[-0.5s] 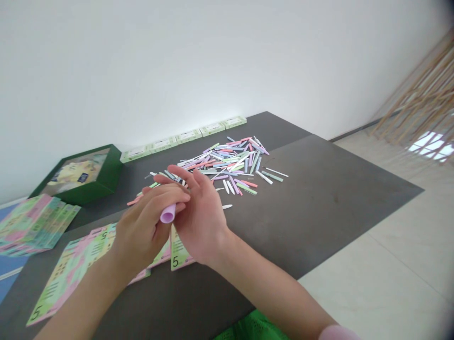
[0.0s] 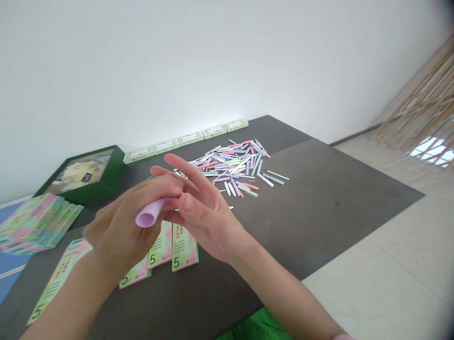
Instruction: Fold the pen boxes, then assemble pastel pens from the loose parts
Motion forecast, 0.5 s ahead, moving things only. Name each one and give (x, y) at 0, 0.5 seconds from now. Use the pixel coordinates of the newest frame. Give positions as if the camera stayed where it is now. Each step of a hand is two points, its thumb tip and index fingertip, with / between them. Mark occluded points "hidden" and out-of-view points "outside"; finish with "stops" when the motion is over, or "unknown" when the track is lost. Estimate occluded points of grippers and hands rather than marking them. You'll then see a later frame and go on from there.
lilac pen barrel: (151, 212) (109, 176)
left hand: (168, 198)/(183, 192) (149, 172)/(142, 171)
right hand: (170, 195)/(159, 160) (182, 175)/(173, 166)

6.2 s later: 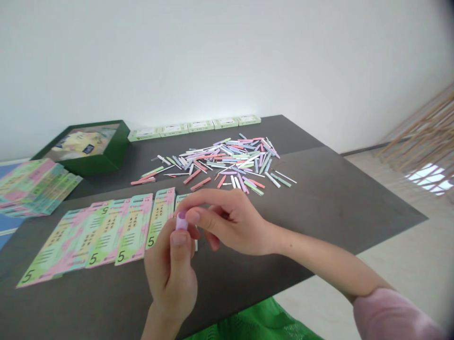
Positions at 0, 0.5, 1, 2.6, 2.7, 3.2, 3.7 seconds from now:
lilac pen barrel: (182, 223) (161, 212) (160, 196) (187, 183) (184, 183) (192, 201) (177, 213)
left hand: (179, 229)/(189, 254) (150, 190)/(171, 205) (149, 176)/(165, 186) (181, 191)/(171, 189) (179, 196)/(170, 191) (187, 212)/(192, 192) (177, 204)/(184, 199)
right hand: (184, 219)/(173, 220) (195, 166)/(176, 174) (250, 76)/(210, 99) (214, 155)/(173, 139) (213, 157)/(173, 139) (204, 162)/(168, 148) (216, 150)/(162, 135)

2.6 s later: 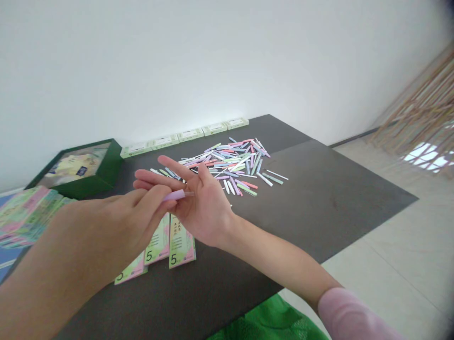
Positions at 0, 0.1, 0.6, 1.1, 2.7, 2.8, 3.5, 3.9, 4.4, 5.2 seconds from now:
lilac pen barrel: (172, 196) (170, 196) (179, 213) (164, 227) (133, 200) (134, 197) (122, 198) (144, 274) (167, 270) (153, 299)
small metal pen spring: (189, 194) (189, 195) hidden hidden hidden hidden hidden (208, 220) (202, 232) (170, 292)
left hand: (166, 205)/(157, 204) (165, 210)/(158, 205) (173, 225)/(179, 204) (163, 218)/(171, 212) (113, 187)/(131, 169) (111, 182)/(132, 163) (136, 202)/(142, 201) (155, 264)/(150, 272) (169, 269)/(173, 259) (140, 312)/(153, 278)
right hand: (199, 164)/(155, 155) (198, 167)/(154, 156) (189, 173)/(153, 164) (197, 161)/(143, 153) (201, 180)/(171, 173) (202, 177)/(173, 172) (207, 197)/(202, 197) (215, 225)/(217, 216) (210, 222)/(211, 222) (177, 282)/(177, 281)

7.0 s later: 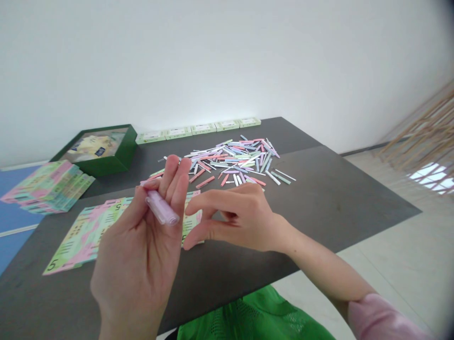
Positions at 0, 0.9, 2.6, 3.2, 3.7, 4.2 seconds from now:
lilac pen barrel: (162, 208) (142, 169) (181, 171) (161, 169) (188, 193) (181, 192)
left hand: (143, 191)/(160, 170) (123, 146)/(139, 150) (189, 166)/(189, 166) (140, 154)/(161, 152) (194, 194)/(193, 182) (168, 205)/(165, 182)
right hand: (182, 235)/(188, 221) (161, 213)/(176, 204) (216, 159)/(196, 153) (203, 167)/(197, 160) (192, 175)/(193, 179) (167, 200)/(180, 192)

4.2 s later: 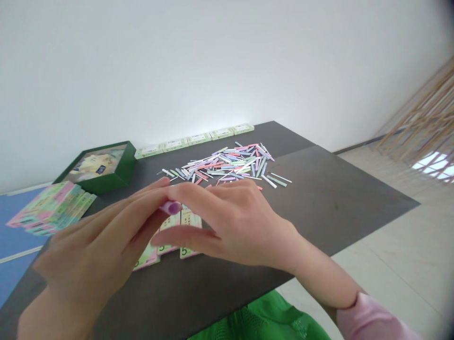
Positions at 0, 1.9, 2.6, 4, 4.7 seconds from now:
lilac pen barrel: (171, 207) hidden (185, 150) (186, 182) (185, 186)
left hand: (161, 219)/(156, 198) (161, 191)/(169, 168) (156, 188)/(180, 167) (179, 191)/(163, 176) (177, 195)/(171, 189)

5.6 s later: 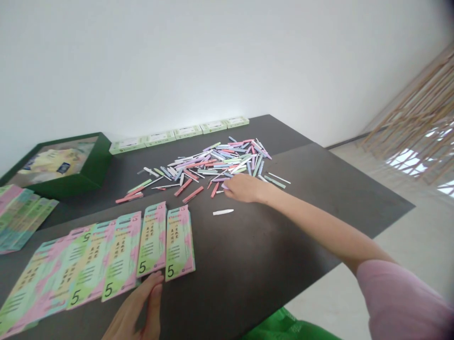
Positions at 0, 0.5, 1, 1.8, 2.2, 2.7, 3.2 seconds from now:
lilac pen barrel: (227, 215) (238, 216) (228, 196) (203, 198) (230, 175) (277, 183) (251, 176)
right hand: (225, 190)/(229, 191) (237, 219)/(236, 219) (231, 197)/(224, 194) (211, 195)/(204, 196) (231, 176)/(232, 176) (273, 184)/(273, 187) (251, 179)/(249, 177)

